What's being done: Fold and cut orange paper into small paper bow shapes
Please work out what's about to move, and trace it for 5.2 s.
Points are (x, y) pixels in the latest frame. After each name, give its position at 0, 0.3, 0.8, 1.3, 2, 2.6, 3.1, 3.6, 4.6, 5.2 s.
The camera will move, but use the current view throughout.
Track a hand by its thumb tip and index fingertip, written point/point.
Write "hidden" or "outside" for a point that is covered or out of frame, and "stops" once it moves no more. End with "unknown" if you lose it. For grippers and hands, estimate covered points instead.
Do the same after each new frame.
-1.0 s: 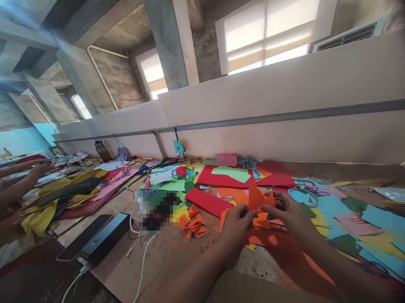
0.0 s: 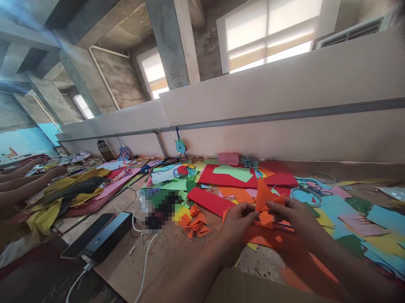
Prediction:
folded orange paper: (265, 197) (264, 197) (262, 199) (258, 198) (263, 198) (263, 196) (261, 199) (258, 196) (268, 201) (269, 212)
left hand: (262, 214)/(260, 215) (260, 213)/(258, 216) (264, 211)/(259, 218) (259, 209)/(256, 215) (259, 210)/(257, 217) (257, 209)/(253, 213) (261, 209)/(257, 215) (259, 205)/(256, 213) (259, 210)/(256, 217) (257, 206)/(262, 220)
right hand: (266, 201)/(271, 208) (266, 201)/(272, 210) (263, 205)/(269, 212) (264, 205)/(268, 207) (264, 203)/(270, 209) (266, 201)/(271, 207) (262, 207)/(271, 209) (273, 195)/(274, 195) (268, 207)/(263, 203) (268, 208)/(270, 207)

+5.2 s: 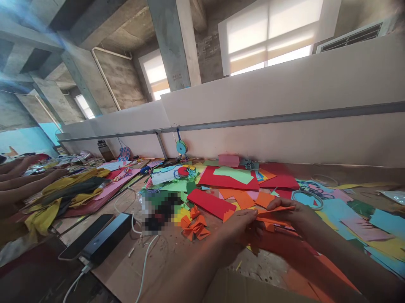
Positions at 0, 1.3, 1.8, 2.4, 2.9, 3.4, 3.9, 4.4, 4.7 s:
folded orange paper: (271, 215) (267, 208) (269, 210) (266, 205) (265, 205) (268, 207) stops
left hand: (258, 208)/(263, 223) (258, 209)/(252, 221) (263, 215)/(260, 225) (259, 212)/(255, 222) (256, 209)/(253, 221) (260, 213)/(256, 223) (260, 209)/(260, 221) (257, 211)/(257, 217) (257, 214)/(257, 218)
right hand: (270, 211)/(272, 210) (272, 207)/(267, 201) (268, 207)/(267, 201) (267, 205)/(269, 206) (267, 207)/(278, 212) (264, 208)/(267, 214) (269, 203)/(268, 206) (273, 199)/(272, 204) (272, 200)/(273, 205)

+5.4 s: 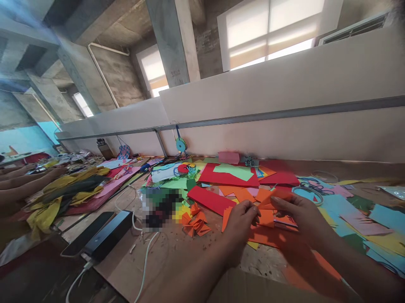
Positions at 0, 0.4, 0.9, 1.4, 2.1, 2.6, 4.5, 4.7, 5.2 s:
folded orange paper: (267, 204) (269, 205) (273, 209) (264, 203) (267, 203) (268, 203) (253, 200) stops
small dark scissors: hidden hidden hidden hidden hidden hidden (290, 206) (284, 195) (281, 198)
left hand: (257, 210)/(258, 217) (261, 208)/(258, 216) (263, 211)/(259, 221) (259, 205)/(256, 213) (263, 211)/(258, 217) (265, 210)/(261, 217) (252, 202)/(247, 209) stops
right hand: (272, 197)/(273, 203) (263, 205)/(263, 208) (276, 194)/(280, 200) (265, 204)/(272, 211) (265, 205)/(265, 208) (266, 204)/(265, 205) (299, 210)/(297, 209) (284, 199)/(286, 202) unknown

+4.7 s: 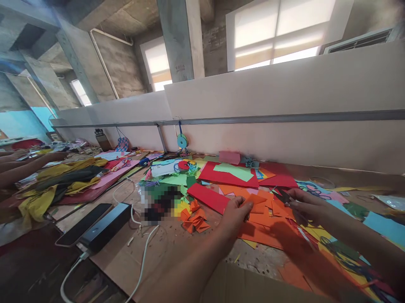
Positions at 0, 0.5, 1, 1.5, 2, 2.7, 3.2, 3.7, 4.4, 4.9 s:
folded orange paper: (256, 200) (256, 201) (258, 202) (258, 203) (260, 205) (262, 207) (263, 208) (263, 209) (260, 204) (264, 208)
small dark scissors: (284, 197) (281, 200) (279, 202) (276, 205) (276, 205) (276, 207) (275, 207) (275, 208) hidden hidden
left hand: (254, 203)/(248, 209) (253, 204)/(248, 210) (255, 204)/(250, 210) (256, 206)/(250, 211) (260, 205)/(252, 211) (261, 208)/(253, 213) (264, 208)/(255, 215) (265, 209)/(256, 215) (258, 204)/(251, 210) (262, 209)/(257, 215)

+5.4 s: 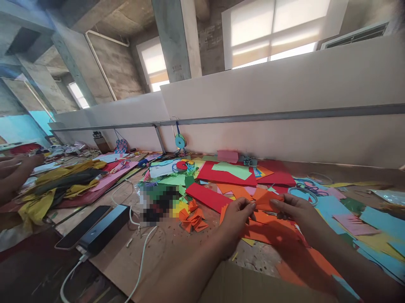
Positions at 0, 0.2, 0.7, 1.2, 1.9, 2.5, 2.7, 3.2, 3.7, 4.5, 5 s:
folded orange paper: (264, 204) (259, 207) (257, 210) (254, 211) (255, 209) (255, 208) (254, 207) (257, 209) (257, 208) (256, 203) (258, 203)
left hand: (257, 203)/(253, 210) (251, 197)/(247, 205) (249, 196)/(256, 211) (254, 205)/(246, 210) (262, 211)/(261, 210) (263, 210)/(263, 209) (262, 208)/(262, 209) (263, 210)/(261, 211) (262, 208)/(258, 212) (262, 213)/(260, 209) (264, 212)/(260, 210)
right hand: (270, 200)/(276, 206) (266, 205)/(273, 212) (272, 211)/(266, 213) (265, 211)/(259, 209) (261, 211)/(263, 215) (262, 208)/(264, 208) (264, 205)/(265, 210) (261, 210)/(270, 218) (259, 212)/(269, 220) (263, 215)/(259, 214) (262, 210)/(262, 216)

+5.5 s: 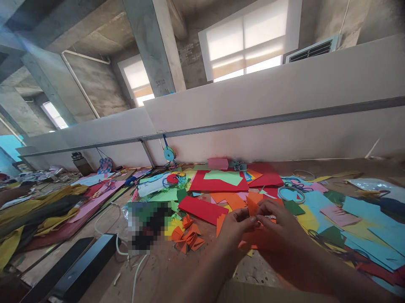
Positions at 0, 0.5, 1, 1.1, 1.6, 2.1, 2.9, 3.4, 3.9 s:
folded orange paper: (254, 210) (257, 213) (259, 211) (259, 211) (260, 212) (258, 214) (257, 216) (254, 219) (254, 219)
left hand: (261, 219)/(258, 214) (264, 221)/(252, 205) (256, 215)/(252, 220) (255, 215)/(252, 220) (256, 216)/(256, 221) (253, 211)/(254, 217) (255, 216)/(254, 222) (252, 215)/(250, 222) (255, 217)/(252, 225)
right hand: (258, 214)/(261, 220) (257, 218)/(270, 222) (256, 215)/(264, 221) (255, 215)/(263, 222) (256, 213)/(264, 221) (257, 212)/(266, 220) (258, 211)/(261, 217) (256, 218)/(265, 226) (255, 217)/(264, 226)

